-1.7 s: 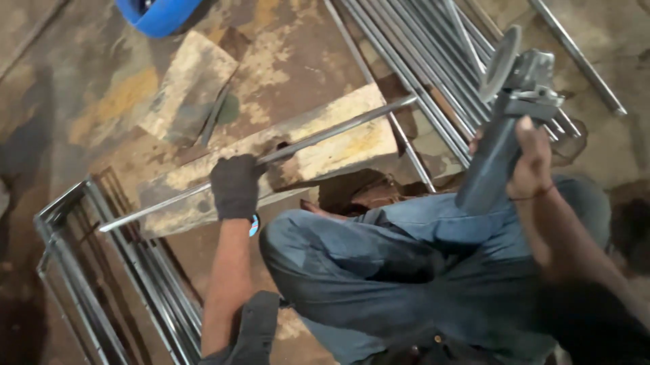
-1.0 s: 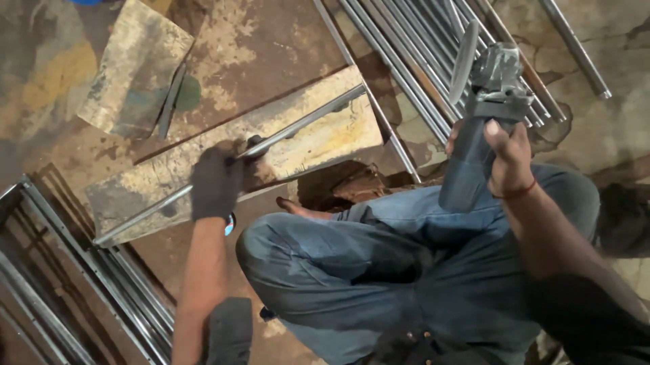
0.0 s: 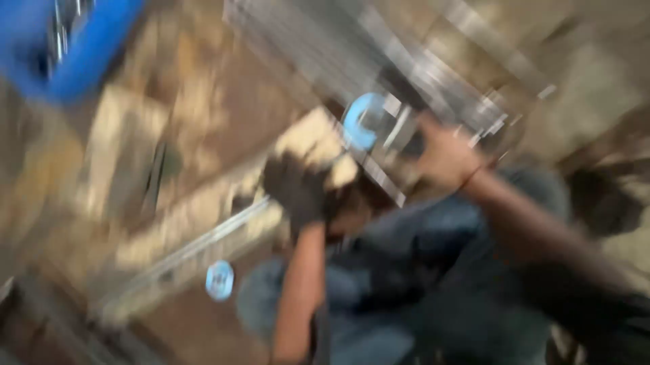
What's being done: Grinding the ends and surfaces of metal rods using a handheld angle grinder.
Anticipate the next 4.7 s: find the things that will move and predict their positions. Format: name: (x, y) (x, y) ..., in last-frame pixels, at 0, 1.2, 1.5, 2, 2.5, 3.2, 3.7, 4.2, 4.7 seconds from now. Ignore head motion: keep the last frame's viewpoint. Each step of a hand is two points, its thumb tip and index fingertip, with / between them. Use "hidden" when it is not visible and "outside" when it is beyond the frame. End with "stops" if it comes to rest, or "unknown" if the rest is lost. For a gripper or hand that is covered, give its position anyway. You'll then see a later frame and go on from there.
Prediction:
angle grinder: (391, 127) (374, 146) (374, 146) (395, 142) (383, 149) (373, 149) (370, 152) (386, 150) (398, 143)
shiny metal rod: (221, 231) (218, 207) (221, 206) (216, 220) (216, 228) (219, 210) (216, 203) (216, 206) (227, 232)
left hand: (315, 167)/(291, 155) (292, 126)/(272, 109) (289, 125)/(274, 111) (299, 147)/(272, 127) (306, 159)/(274, 141) (294, 133)/(272, 114) (286, 117)/(282, 132) (286, 122)/(270, 111) (319, 171)/(289, 151)
right hand: (387, 164)/(418, 125) (385, 172)/(403, 132) (381, 171)/(401, 135) (392, 168)/(425, 138) (390, 176)/(412, 139) (379, 173)/(399, 139) (379, 177)/(393, 134) (390, 176)/(408, 138) (400, 171)/(426, 138)

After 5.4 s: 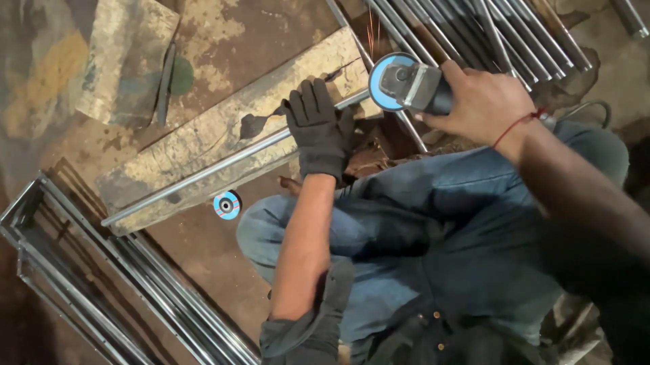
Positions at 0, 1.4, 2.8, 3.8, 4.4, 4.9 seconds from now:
angle grinder: (418, 87) (408, 100) (430, 111) (433, 111) (428, 105) (452, 97)
shiny metal rod: (240, 156) (239, 125) (218, 139) (220, 140) (222, 138) (223, 146)
left hand: (350, 113)/(316, 79) (322, 47)/(306, 30) (320, 58)/(295, 32) (326, 56)/(296, 35) (330, 57)/(297, 35) (334, 75)/(299, 45)
right hand: (421, 119)/(453, 79) (415, 127)/(437, 86) (421, 83)/(415, 114) (425, 86)/(425, 115) (422, 78)/(416, 104) (456, 78)/(427, 94)

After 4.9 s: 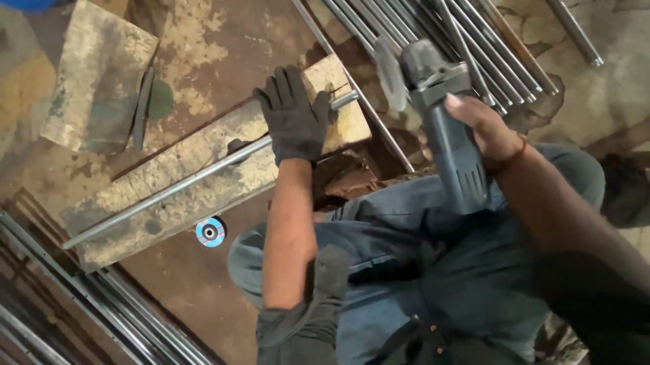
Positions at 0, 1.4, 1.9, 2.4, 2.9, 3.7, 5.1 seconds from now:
angle grinder: (444, 120) (504, 101) (513, 97) (514, 96) (510, 93) (505, 86) (446, 82)
shiny metal rod: (213, 169) (245, 176) (243, 169) (245, 165) (96, 274) (191, 182) (218, 170)
left hand: (324, 96)/(289, 66) (340, 142)/(343, 116) (345, 129)/(341, 123) (345, 132)/(333, 108) (81, 244)/(76, 234) (154, 186)/(165, 182) (322, 134)/(323, 107)
right hand: (448, 103)/(418, 116) (526, 90)/(488, 92) (533, 87)/(494, 86) (537, 85)/(498, 88) (537, 79)/(499, 90) (521, 75)/(494, 68) (438, 118)/(465, 73)

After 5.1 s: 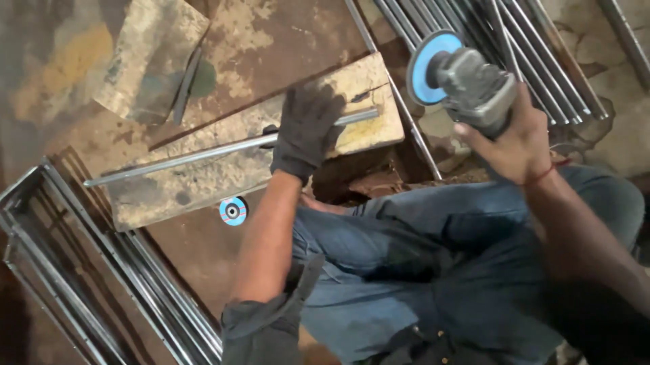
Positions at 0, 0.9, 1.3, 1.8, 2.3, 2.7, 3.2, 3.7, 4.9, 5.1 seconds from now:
angle grinder: (472, 89) (443, 95) (432, 96) (417, 93) (429, 103) (445, 93) (436, 104) (428, 105) (428, 109) (443, 97)
shiny metal rod: (234, 148) (235, 149) (235, 141) (236, 114) (240, 116) (234, 145) (241, 150) (242, 137) (240, 122) (232, 130)
left hand: (339, 128)/(344, 101) (352, 102)/(325, 76) (349, 89)/(322, 59) (339, 45)/(330, 55) (337, 40)/(328, 44) (348, 99)/(317, 69) (364, 116)/(335, 86) (353, 88)/(324, 56) (335, 40)/(330, 62) (335, 54)/(329, 60)
right hand: (459, 125)/(493, 82) (438, 126)/(476, 88) (434, 130)/(472, 95) (418, 123)/(449, 87) (429, 134)/(464, 99) (438, 124)/(482, 98) (433, 135)/(473, 100) (429, 136)/(464, 101) (431, 138)/(463, 93) (437, 128)/(474, 90)

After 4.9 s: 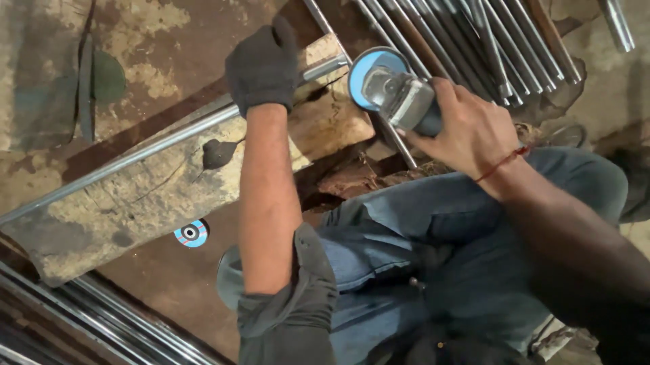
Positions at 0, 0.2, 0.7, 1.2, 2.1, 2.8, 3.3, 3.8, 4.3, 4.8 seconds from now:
angle grinder: (402, 99) (419, 85) (424, 89) (410, 104) (398, 108) (455, 102) (448, 132) (438, 129) (436, 135) (432, 136)
shiny metal rod: (175, 138) (167, 151) (187, 187) (183, 184) (182, 154) (168, 156) (153, 156) (159, 160) (159, 166) (156, 165)
left hand: (279, 18)/(276, 44) (282, 37)/(275, 44) (327, 118)/(287, 88) (331, 122)/(290, 89) (302, 51)/(276, 36) (289, 43)/(272, 47) (309, 61)/(290, 72) (316, 54)/(303, 72) stops
right hand: (408, 132)/(440, 77) (415, 122)/(453, 74) (419, 127)/(461, 82) (413, 142)/(451, 96) (403, 141)/(434, 93) (438, 116)/(451, 80) (452, 92)/(428, 115) (435, 95)/(420, 125) (433, 103)/(417, 133) (429, 103)/(412, 131)

